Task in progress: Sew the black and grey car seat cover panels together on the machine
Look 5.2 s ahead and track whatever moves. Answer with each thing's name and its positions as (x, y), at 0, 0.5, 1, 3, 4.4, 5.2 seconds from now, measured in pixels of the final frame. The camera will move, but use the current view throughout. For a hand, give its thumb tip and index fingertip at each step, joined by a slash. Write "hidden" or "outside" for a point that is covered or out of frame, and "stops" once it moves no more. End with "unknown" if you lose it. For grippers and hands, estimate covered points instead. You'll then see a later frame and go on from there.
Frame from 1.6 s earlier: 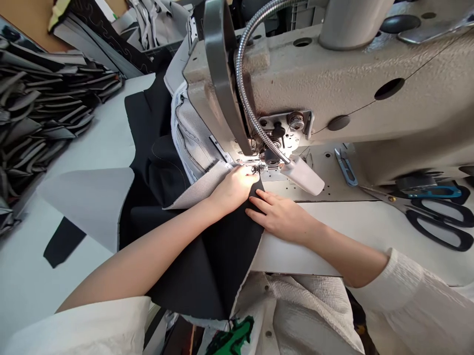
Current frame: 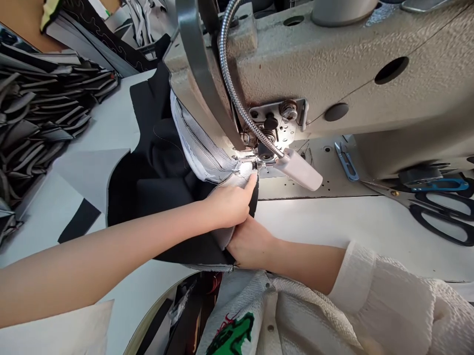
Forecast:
black and grey car seat cover: (170, 177) (168, 165) (166, 161) (79, 208) (143, 182) (142, 182)
left hand: (242, 201)/(253, 174) (236, 203)/(250, 178) (242, 197)/(252, 180) (245, 233)/(238, 242) (244, 178)/(246, 182) (246, 176)/(245, 182)
right hand: (230, 247)/(227, 240) (222, 256)/(226, 228) (239, 228)/(236, 213) unknown

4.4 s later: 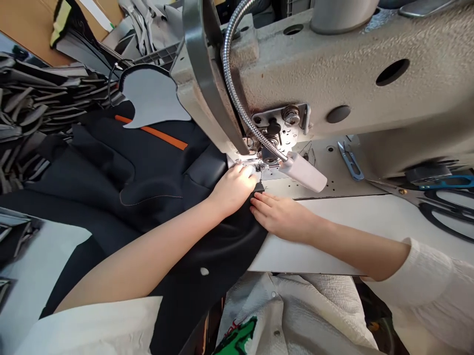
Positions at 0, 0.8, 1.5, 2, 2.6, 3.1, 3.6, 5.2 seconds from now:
black and grey car seat cover: (152, 187) (151, 188) (141, 194) (139, 191) (142, 193) (148, 185) (152, 188) (104, 277)
left hand: (248, 180)/(250, 184) (250, 179)/(249, 184) (253, 209)/(242, 215) (233, 189)/(233, 198) (254, 211)/(244, 218) (244, 172)/(249, 170) (247, 180)/(255, 179) (178, 298)/(177, 307)
right hand: (261, 215)/(251, 208) (264, 204)/(252, 195) (264, 185)/(257, 177) unknown

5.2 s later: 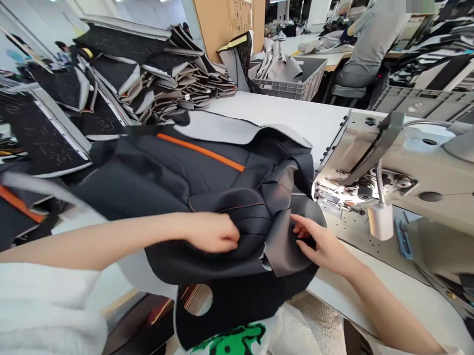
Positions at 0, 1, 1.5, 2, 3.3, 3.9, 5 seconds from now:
black and grey car seat cover: (204, 197) (202, 185) (217, 195) (226, 184) (232, 197) stops
right hand: (301, 240)/(289, 216) (239, 212)/(240, 207) (280, 216)/(270, 210) unknown

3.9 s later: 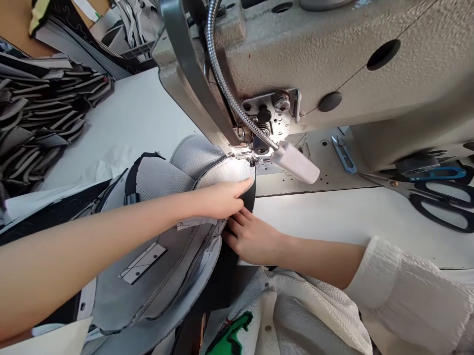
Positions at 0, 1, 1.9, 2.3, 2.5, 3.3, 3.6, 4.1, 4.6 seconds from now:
black and grey car seat cover: (133, 247) (123, 254) (125, 248) (134, 232) (139, 225) (141, 216) (142, 214) (142, 210) (141, 210)
left hand: (235, 201)/(251, 178) (236, 250)/(231, 202) (231, 222)/(243, 220) (242, 202)/(249, 202) (244, 191)/(249, 193) (242, 184)/(252, 179) (242, 184)/(252, 180) (247, 182)/(251, 184) (247, 182)/(250, 185)
right hand: (231, 240)/(222, 229) (213, 287)/(212, 282) (236, 258)/(229, 245) (245, 236)/(235, 225) (247, 223)/(237, 213) (267, 179)/(255, 170) (265, 179)/(258, 173) (266, 186)/(264, 186) (263, 192)/(259, 193)

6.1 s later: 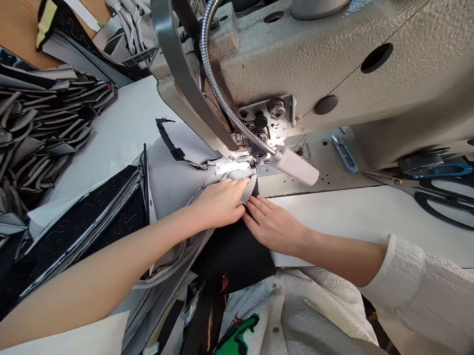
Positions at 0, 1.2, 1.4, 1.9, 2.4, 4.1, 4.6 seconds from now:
black and grey car seat cover: (148, 217) (150, 214) (148, 211) (151, 229) (154, 230) (154, 219) (151, 222)
left hand: (239, 202)/(249, 180) (232, 205)/(250, 179) (236, 199)/(250, 177) (236, 202)/(252, 178) (245, 193)/(253, 169) (250, 193)/(253, 171) (239, 222)/(246, 192)
right hand: (253, 222)/(244, 211) (259, 240)/(240, 232) (254, 230)/(236, 220) (238, 235)/(227, 224) (225, 256)/(221, 241) (210, 299)/(207, 303) (220, 311)/(218, 303)

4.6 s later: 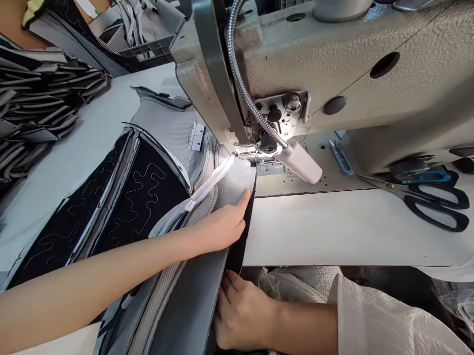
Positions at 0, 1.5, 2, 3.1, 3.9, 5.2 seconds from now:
black and grey car seat cover: (144, 217) (135, 238) (143, 228) (139, 202) (144, 169) (126, 143)
left hand: (238, 220)/(245, 191) (216, 310)/(231, 268) (209, 296)/(233, 253) (218, 235)/(238, 219) (219, 189)/(238, 177) (233, 163)/(241, 163)
right hand: (214, 313)/(212, 305) (248, 294)/(236, 285) (249, 294)/(248, 302) (251, 273)/(242, 267) (250, 242)/(241, 226) (251, 213)/(243, 201)

